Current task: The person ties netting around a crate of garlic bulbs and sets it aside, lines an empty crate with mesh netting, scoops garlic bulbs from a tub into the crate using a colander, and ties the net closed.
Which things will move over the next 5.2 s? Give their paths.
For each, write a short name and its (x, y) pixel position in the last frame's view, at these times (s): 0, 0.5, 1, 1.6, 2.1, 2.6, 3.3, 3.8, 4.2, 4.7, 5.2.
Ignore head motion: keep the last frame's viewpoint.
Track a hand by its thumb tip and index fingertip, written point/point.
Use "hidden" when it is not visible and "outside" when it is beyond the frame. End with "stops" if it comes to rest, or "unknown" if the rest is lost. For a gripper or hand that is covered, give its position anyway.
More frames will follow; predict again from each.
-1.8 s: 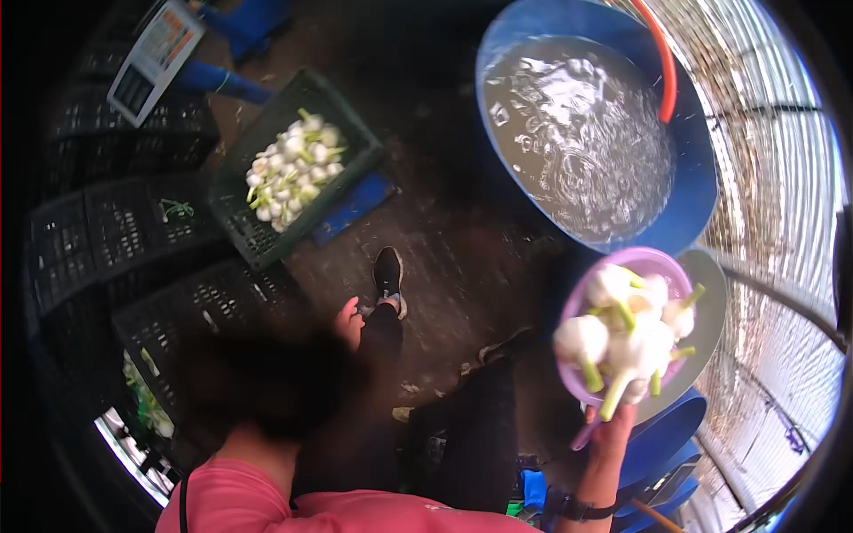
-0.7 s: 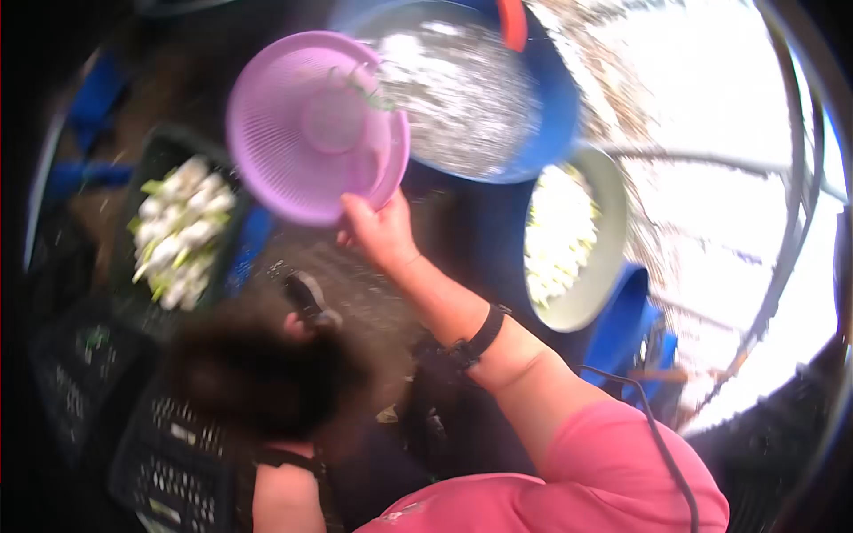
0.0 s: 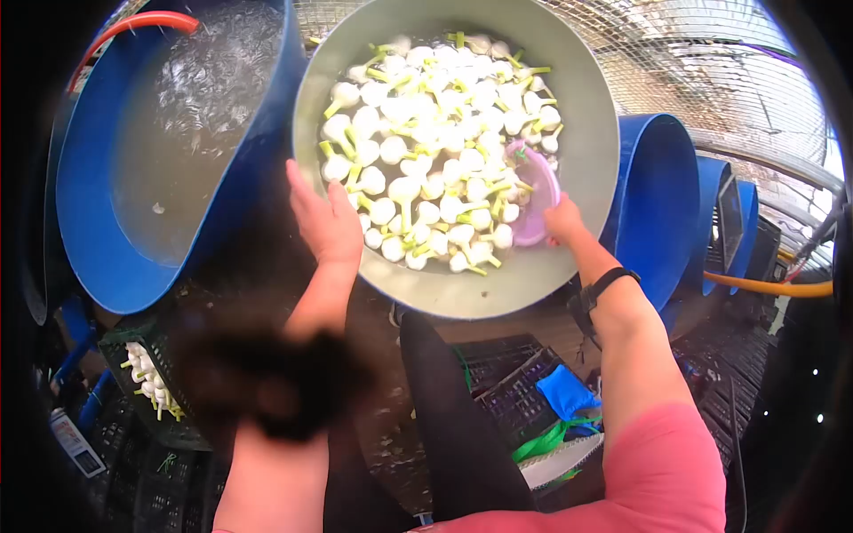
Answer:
purple plastic colander: (532, 195) (442, 196) (383, 160) (419, 138) (399, 190) (125, 400) (100, 397) (158, 358) (210, 369) (191, 361) (205, 358)
right hand: (552, 207)/(564, 187) (450, 197)/(449, 197) (415, 170)/(411, 176) (454, 180)/(449, 168) (458, 261)/(447, 241) (136, 419)/(140, 403) (113, 397)/(93, 384) (181, 391)/(189, 392) (232, 401)/(238, 403) (208, 390)/(214, 389) (224, 388)/(231, 389)

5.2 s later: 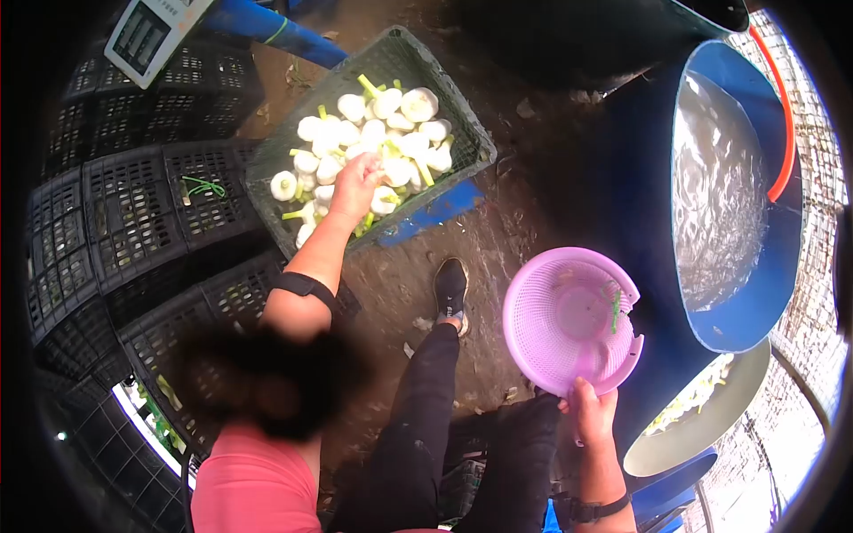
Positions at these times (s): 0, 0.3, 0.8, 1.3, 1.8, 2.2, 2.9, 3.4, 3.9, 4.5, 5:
purple plastic colander: (570, 321) (585, 331) (606, 361) (702, 443) (674, 392) (690, 364) (706, 402) (718, 390) (436, 54) (556, 52) (640, 301)
left hand: (381, 174)/(377, 166) (375, 185)/(377, 178) (458, 298)/(473, 291) (682, 376)/(682, 353) (705, 371)/(718, 353) (705, 369)/(717, 351) (684, 387)/(689, 362) (497, 374)/(491, 344) (376, 331)/(374, 314) (385, 351)/(375, 325) (434, 364)/(421, 338)
right hand: (580, 379)/(576, 382) (592, 386)/(588, 385) (603, 416)/(625, 390) (686, 459)/(696, 468) (667, 398)/(665, 393) (682, 376)/(677, 375) (691, 429)/(690, 420) (690, 459)/(685, 439) (470, 136)/(491, 92) (560, 146)/(585, 131) (639, 372)/(648, 361)

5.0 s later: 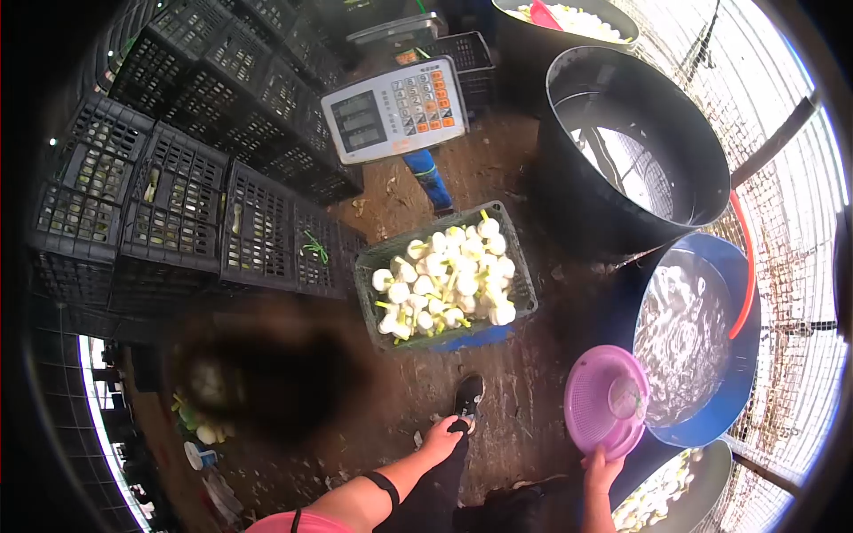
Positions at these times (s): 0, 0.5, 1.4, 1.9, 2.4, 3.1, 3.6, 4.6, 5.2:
purple plastic colander: (606, 401) (592, 453) (632, 519) (646, 479) (661, 496) (572, 388) (415, 272) (544, 381) (536, 391)
left hand: (461, 434)/(454, 415) (519, 335)/(513, 306) (465, 419)/(476, 398) (523, 460)/(539, 440) (516, 462)/(530, 440) (433, 395)/(425, 377) (379, 275)/(387, 269) (426, 273)/(434, 261) (379, 427)/(382, 416)
right hand: (602, 443)/(610, 439) (586, 492)/(592, 487) (627, 528)/(627, 531) (636, 494)/(633, 492) (643, 518)/(641, 515) (582, 435)/(578, 432) (455, 297)/(430, 263) (540, 427)/(548, 422) (536, 433)/(541, 427)

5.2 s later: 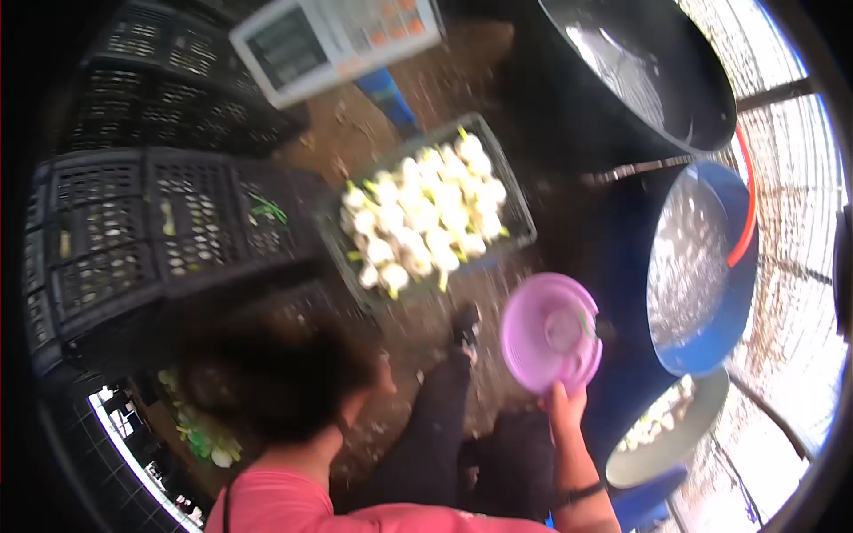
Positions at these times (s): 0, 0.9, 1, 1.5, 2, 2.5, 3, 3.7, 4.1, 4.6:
purple plastic colander: (550, 334) (565, 347) (565, 351) (563, 364) (588, 382) (624, 462) (634, 461) (643, 456) (641, 464) (637, 482)
handful of garlic bulbs: hidden hidden hidden (449, 205) (545, 336) (660, 427) hidden hidden hidden hidden
handful of garlic bulbs: hidden hidden hidden hidden hidden hidden hidden (469, 198) (608, 366) (682, 434)
left hand: (386, 390)/(385, 376) (454, 259)/(463, 238) (460, 237)/(462, 210) (457, 210)/(447, 205) (536, 327)/(532, 324) (658, 428)/(659, 419) (534, 283)/(524, 258) (489, 214)/(466, 188) (616, 368)/(615, 333) (675, 447)/(689, 419)
right hand: (557, 382)/(561, 374) (569, 393)/(576, 383) (569, 396)/(575, 384) (568, 405)/(570, 398) (593, 426)/(594, 416) (606, 485)/(601, 484) (613, 481)/(606, 483) (627, 478)/(619, 477) (625, 487)/(618, 486) (619, 500)/(615, 498)

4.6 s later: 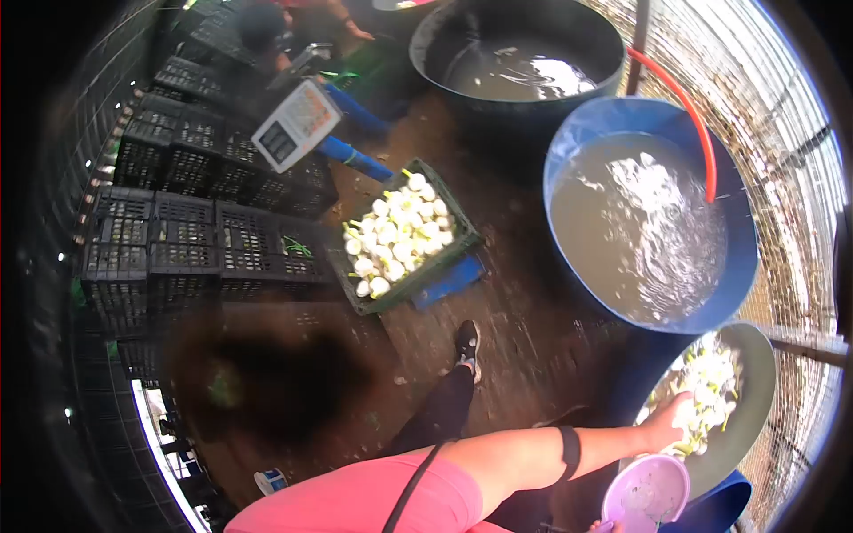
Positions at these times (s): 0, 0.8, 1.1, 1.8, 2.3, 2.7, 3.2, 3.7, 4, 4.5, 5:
purple plastic colander: (646, 494) (682, 465) (681, 413) hidden hidden hidden hidden hidden hidden hidden hidden
green mesh netting: (403, 237) (403, 237) (403, 237) (403, 237) (403, 237) (403, 237) (403, 256) (401, 247) (368, 224) (399, 241) (377, 225)
left hand: (677, 434)/(692, 391) (496, 396)/(500, 380) (477, 396)/(478, 376) (345, 298)/(356, 296) (363, 309)/(372, 304) (360, 322)/(363, 322) (348, 325)/(353, 329) (372, 299)/(372, 307) (322, 260)/(325, 264) (318, 244)/(329, 253) (303, 221)/(308, 224)
right hand: (620, 519)/(615, 516) (665, 491)/(661, 487) (666, 470)/(673, 476) (422, 216)/(423, 198) (400, 250)/(406, 228) (377, 257)/(369, 241) (458, 206)/(457, 212) (457, 206)/(459, 209) (382, 177)/(386, 176) (415, 158)/(415, 164) (384, 137)/(390, 143)

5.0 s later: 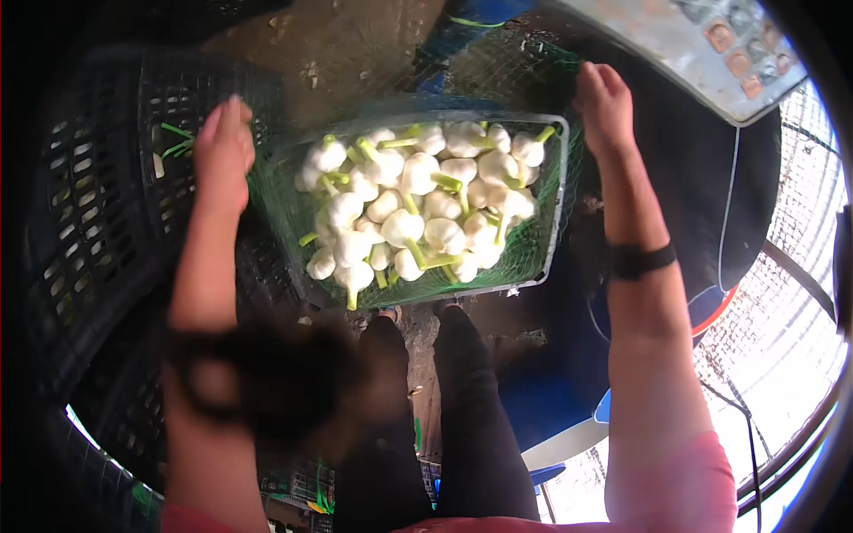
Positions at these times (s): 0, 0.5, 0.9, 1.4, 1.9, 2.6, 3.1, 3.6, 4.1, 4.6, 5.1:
green mesh netting: (416, 180) (435, 264) (443, 276) (425, 325) (368, 333) (368, 333) (368, 333) (368, 333) (368, 333) hidden hidden
white straw hat: hidden hidden hidden (349, 531) (349, 531) (366, 524) (369, 526) (363, 519) (361, 515) (366, 520) (380, 507)
left hand: (233, 102)/(245, 115) (284, 269)/(254, 245) (345, 297)/(350, 289) (343, 440)/(335, 417) (354, 485)/(353, 481) (392, 512)/(377, 513) (394, 531)/(392, 528) (392, 510)/(378, 510) (387, 507)/(378, 506) (394, 513)/(385, 513) (426, 515)/(421, 514)
right hand: (584, 62)/(577, 77) (567, 240)/(601, 224) (538, 321)/(533, 332) (564, 349)/(559, 351) (535, 417)/(537, 403) (359, 486)/(356, 482) (367, 510)/(363, 508) (362, 469)/(364, 465) (369, 457)/(371, 453) (323, 480)/(321, 478) (295, 512)/(295, 513)

